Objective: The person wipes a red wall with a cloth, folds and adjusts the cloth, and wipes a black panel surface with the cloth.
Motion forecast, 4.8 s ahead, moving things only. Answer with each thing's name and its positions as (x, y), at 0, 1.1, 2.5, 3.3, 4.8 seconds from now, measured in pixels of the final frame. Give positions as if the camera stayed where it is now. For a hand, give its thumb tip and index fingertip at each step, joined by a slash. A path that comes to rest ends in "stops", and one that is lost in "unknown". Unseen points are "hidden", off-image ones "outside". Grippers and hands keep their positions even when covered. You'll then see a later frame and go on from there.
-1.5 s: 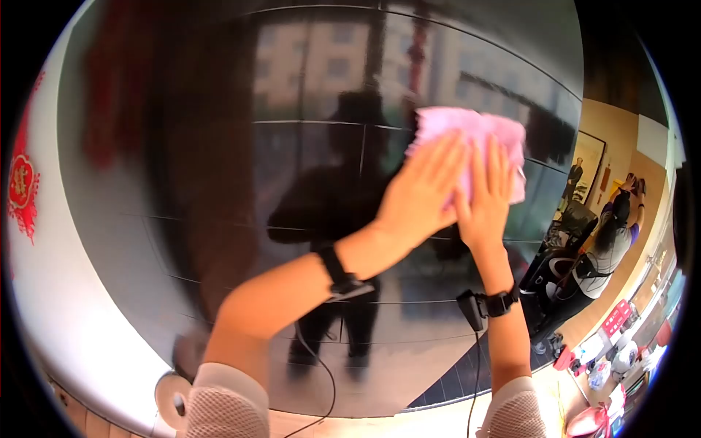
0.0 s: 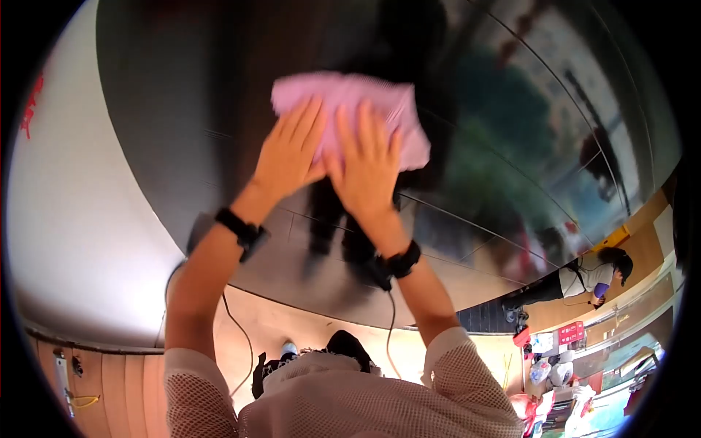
pink cloth: (350, 120) (328, 199) (333, 296) (406, 301) (493, 293)
left hand: (326, 152)/(323, 110) (298, 199)/(300, 158) (334, 312)/(323, 296) (400, 314)/(405, 303) (482, 304)/(497, 296)
right hand: (332, 153)/(343, 112) (309, 207)/(324, 176) (333, 311)/(333, 296) (399, 313)/(407, 300) (477, 298)/(496, 292)

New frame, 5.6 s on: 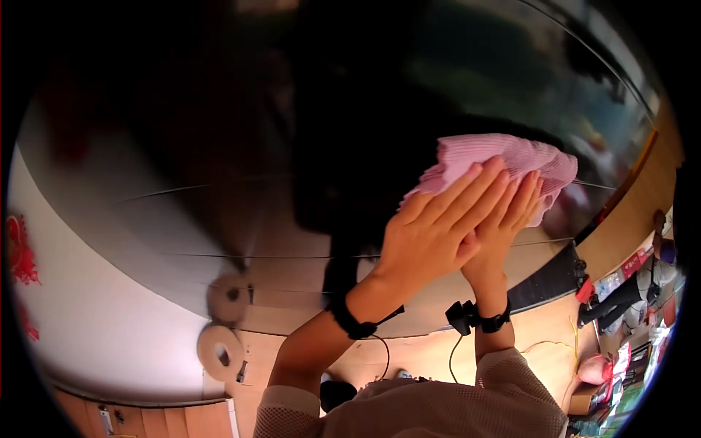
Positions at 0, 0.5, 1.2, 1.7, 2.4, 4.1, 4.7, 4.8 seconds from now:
pink cloth: (493, 173) (249, 182) (575, 189) (576, 70) (569, 195) (510, 341) (474, 303) (480, 291)
left hand: (471, 222)/(496, 174) (255, 234)/(239, 182) (563, 225)/(594, 192) (562, 132)/(609, 65) (531, 194)/(572, 134) (497, 323)/(508, 329) (462, 321)/(478, 310) (468, 305)/(482, 292)
right hand: (464, 213)/(510, 174) (260, 230)/(245, 187) (547, 209)/(587, 188) (541, 103)/(604, 50) (509, 170)/(568, 109) (489, 321)/(512, 327) (459, 312)/(482, 299) (462, 298)/(491, 286)

